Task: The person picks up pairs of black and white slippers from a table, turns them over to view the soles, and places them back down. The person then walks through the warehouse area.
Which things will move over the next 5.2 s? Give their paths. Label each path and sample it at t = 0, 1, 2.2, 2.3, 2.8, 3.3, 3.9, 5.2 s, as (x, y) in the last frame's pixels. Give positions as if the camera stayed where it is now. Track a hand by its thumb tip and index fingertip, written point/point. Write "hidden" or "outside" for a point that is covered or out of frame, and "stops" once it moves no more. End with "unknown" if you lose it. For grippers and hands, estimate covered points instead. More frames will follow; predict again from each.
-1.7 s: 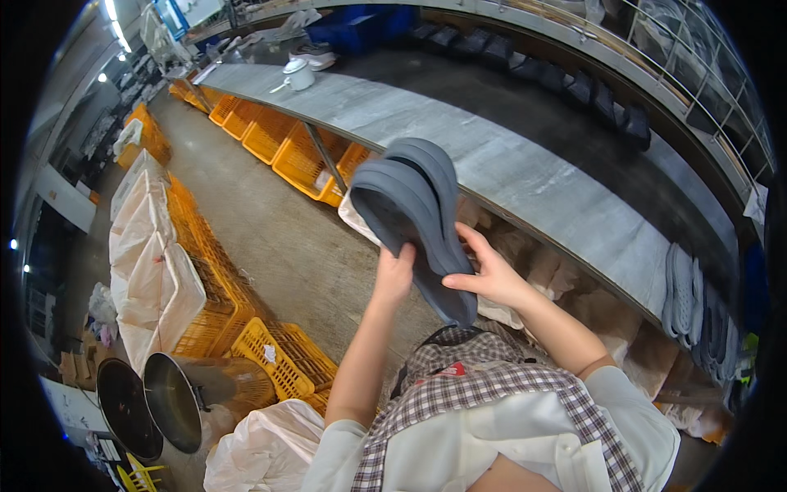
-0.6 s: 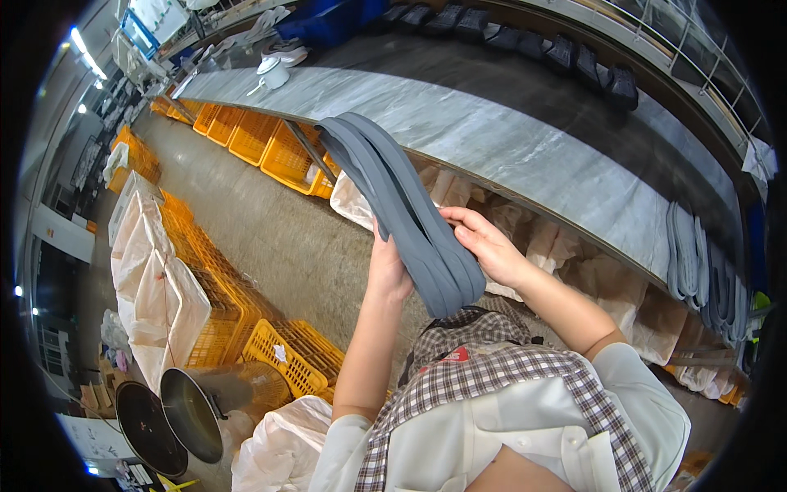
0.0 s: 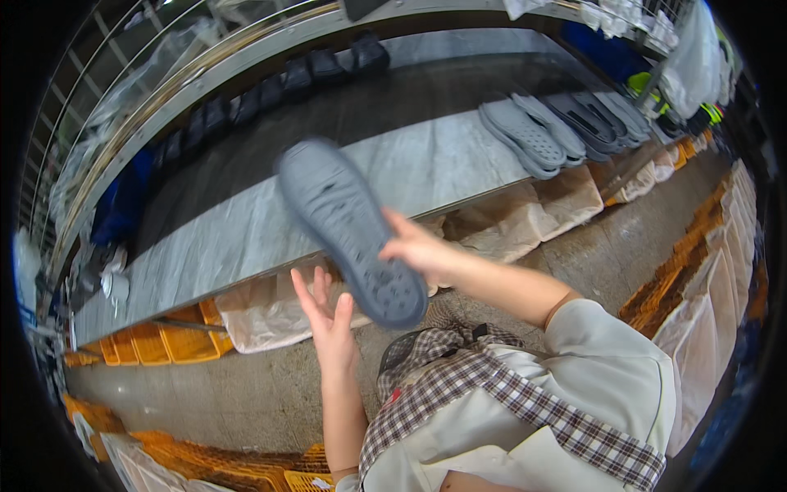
stack of gray shoe soles: (350, 231) (470, 156) stops
stack of gray soles with black strip: (369, 53) hidden (253, 306) (238, 334) (248, 370) (260, 357) (262, 344) (276, 329)
left hand: (346, 295)/(298, 273) (335, 305)/(331, 302) (229, 324)/(233, 313) (221, 348)/(221, 329) (228, 376)/(230, 349) (239, 370)/(237, 349) (263, 367)/(240, 350) (277, 367)/(252, 352)
right hand: (384, 255)/(376, 211) (400, 69)/(398, 69) (320, 302)/(286, 263) (323, 362)/(270, 308) (343, 408)/(261, 370) (283, 370)/(254, 330) unknown

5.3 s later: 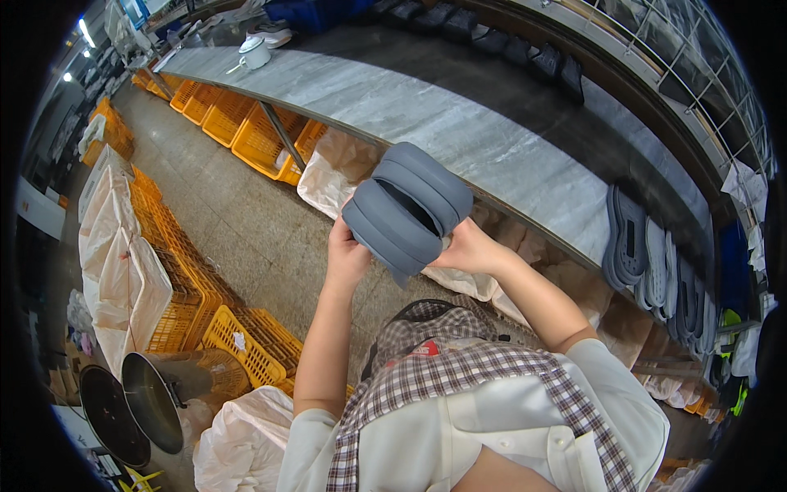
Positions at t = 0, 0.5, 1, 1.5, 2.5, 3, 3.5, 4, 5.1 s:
stack of gray soles with black strip: (406, 212) (394, 226) (395, 206) (471, 203) (591, 209) stops
pair of black shoe soles: hidden hidden (572, 80) (572, 80) (572, 80) (572, 80) (560, 56) (545, 50) (280, 140)
pair of black shoe soles: hidden hidden (545, 64) (545, 64) (545, 64) (545, 64) (545, 64) (537, 59) (229, 160)
left hand: (382, 221)/(366, 190) (385, 215)/(407, 206) (398, 227)/(385, 192) (466, 232)/(431, 180) (436, 226)/(421, 215) (410, 250)/(397, 247) (428, 242)/(419, 238) (418, 261)/(411, 258) (263, 181)/(296, 168)
right hand: (417, 266)/(417, 191) (441, 240)/(421, 215) (455, 258)/(434, 209) (471, 244)/(495, 194) (596, 138)/(598, 136) (581, 102)/(580, 105) (568, 74)/(565, 74) (549, 71)/(550, 77) (307, 209)/(332, 169)

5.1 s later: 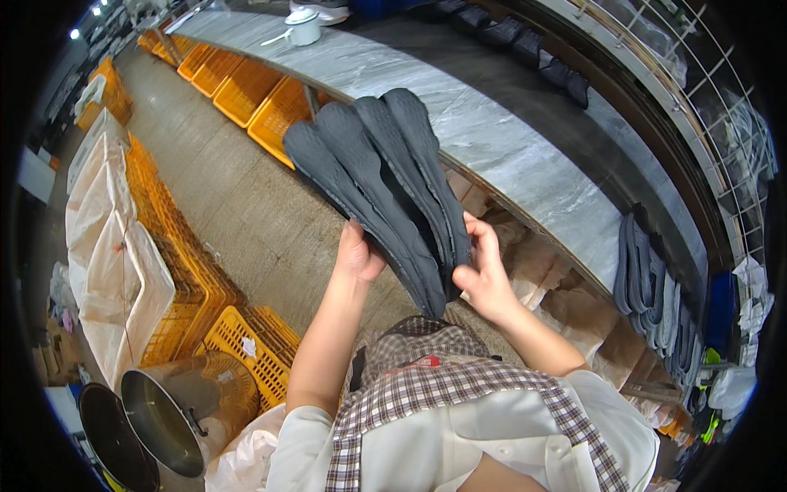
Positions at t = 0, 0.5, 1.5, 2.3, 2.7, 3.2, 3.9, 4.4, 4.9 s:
pair of black shoe soles: (418, 178) (397, 186) (416, 182) (424, 156) (429, 152) (436, 158) (449, 197) (507, 184) (581, 203)
pair of black shoe soles: (363, 203) (338, 212) (364, 200) (369, 195) (375, 204) (393, 228) (404, 214) (439, 203) (473, 199)
left hand: (353, 209)/(383, 191) (331, 206)/(375, 187) (357, 202)/(383, 182) (393, 216)/(378, 187) (390, 222)/(379, 189) (383, 199)/(389, 177) (395, 208)/(413, 202) (424, 200)/(455, 192) (466, 197)/(467, 188)
right hand: (449, 273)/(462, 218) (439, 229)/(437, 212) (429, 225)/(437, 163) (437, 245)/(434, 172) (442, 249)/(442, 175) (443, 250)/(448, 179) (483, 210)/(464, 191) (532, 221)/(523, 175) (599, 213)/(593, 199)

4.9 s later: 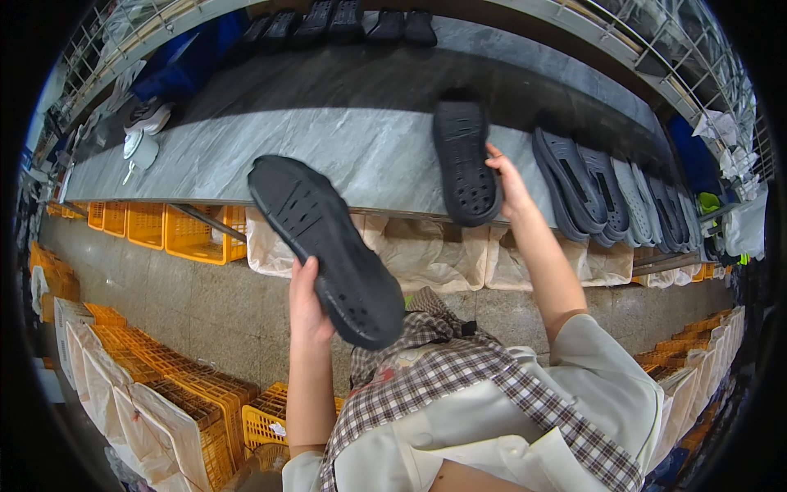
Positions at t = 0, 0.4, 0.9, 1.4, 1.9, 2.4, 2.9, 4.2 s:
pair of black shoe soles: (326, 250) (342, 222) (312, 250) (405, 218) (529, 170) (518, 168) stops
black shoe sole: (419, 27) (419, 27) (419, 27) (419, 27) (419, 27) (419, 27) (419, 27) (199, 206)
black shoe sole: (387, 27) (387, 27) (387, 27) (387, 27) (387, 27) (387, 27) (387, 27) (234, 221)
left hand: (314, 258)/(319, 238) (338, 242)/(318, 226) (293, 265)/(294, 250) (346, 262)/(339, 234) (362, 285)/(362, 276) (362, 267)/(363, 262) (330, 283)/(329, 280) (209, 235)/(215, 225)
right hand: (490, 159)/(480, 143) (515, 146)/(520, 127) (434, 203)/(420, 187) (440, 246)/(426, 207) (541, 173)/(548, 158) (530, 136)/(532, 120) (438, 40)/(440, 41) (261, 222)/(242, 179)

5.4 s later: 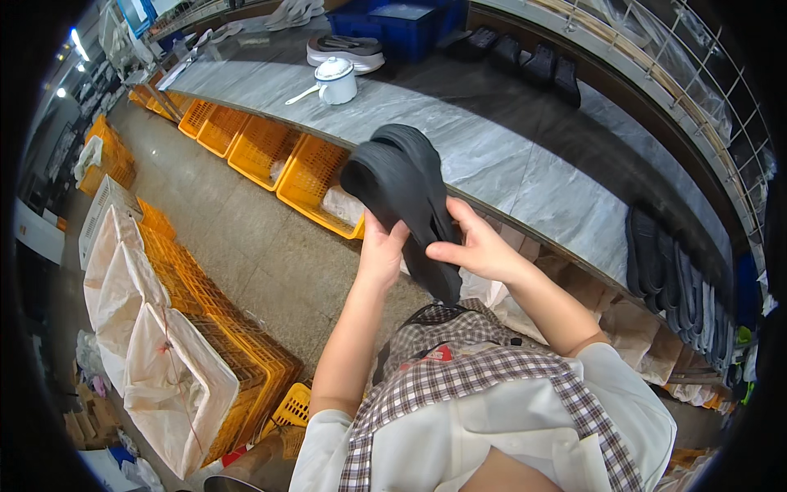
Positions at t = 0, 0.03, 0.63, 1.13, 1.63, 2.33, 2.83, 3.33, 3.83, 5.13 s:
black shoe sole: (421, 197) (423, 196) (432, 188) (450, 213) (518, 207) (586, 215) stops
black shoe sole: (391, 209) (395, 211) (411, 226) (417, 218) (463, 208) (534, 205) (614, 235) stops
pair of black shoe soles: (566, 81) (566, 81) (566, 81) (566, 81) (566, 81) (566, 81) (566, 81) (566, 81) (566, 81) (300, 177)
left hand: (406, 212)/(390, 186) (410, 215)/(392, 187) (420, 231)/(400, 193) (423, 225)/(422, 207) (465, 230)/(457, 207) (528, 237)/(512, 203) (478, 244)/(475, 234) (465, 243)/(462, 237) (442, 264)/(439, 261) (274, 169)/(300, 157)
right hand: (431, 252)/(430, 200) (429, 254)/(429, 203) (438, 262)/(438, 208) (477, 237)/(460, 224) (527, 244)/(521, 213) (544, 262)/(558, 219) (623, 256)/(627, 246) (614, 182)/(613, 176) (573, 106)/(573, 109) (320, 216)/(328, 190)

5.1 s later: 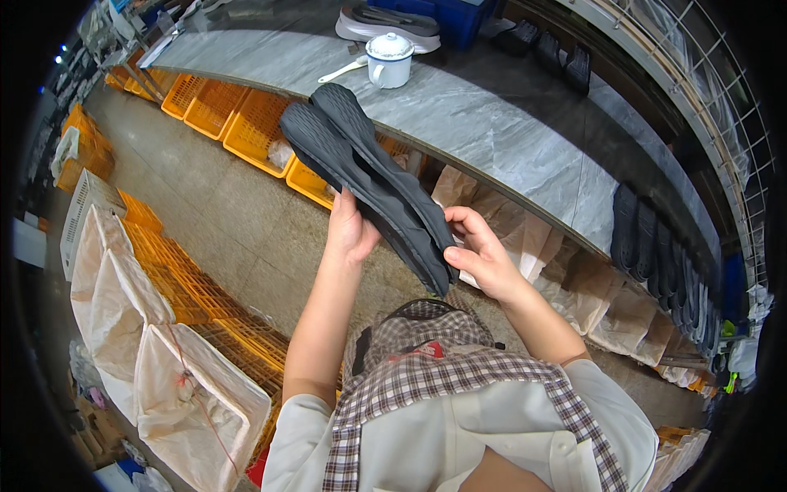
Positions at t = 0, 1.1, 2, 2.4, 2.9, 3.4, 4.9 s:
pair of black shoe soles: (369, 182) (371, 164) (374, 177) (370, 173) (380, 182) (518, 176) (598, 187)
pair of black shoe soles: (577, 68) (577, 68) (577, 68) (577, 68) (577, 68) (577, 68) (597, 85)
left hand: (344, 175)/(373, 158) (367, 186)/(353, 159) (376, 195)/(367, 170) (367, 193)/(354, 171) (346, 192)/(360, 175) (482, 190)/(464, 165) (437, 213)/(438, 214)
right hand: (446, 252)/(438, 214) (405, 232)/(391, 179) (442, 185)/(413, 182) (430, 239)/(409, 187) (462, 198)/(426, 170) (526, 210)/(531, 181) (615, 101)/(610, 101)

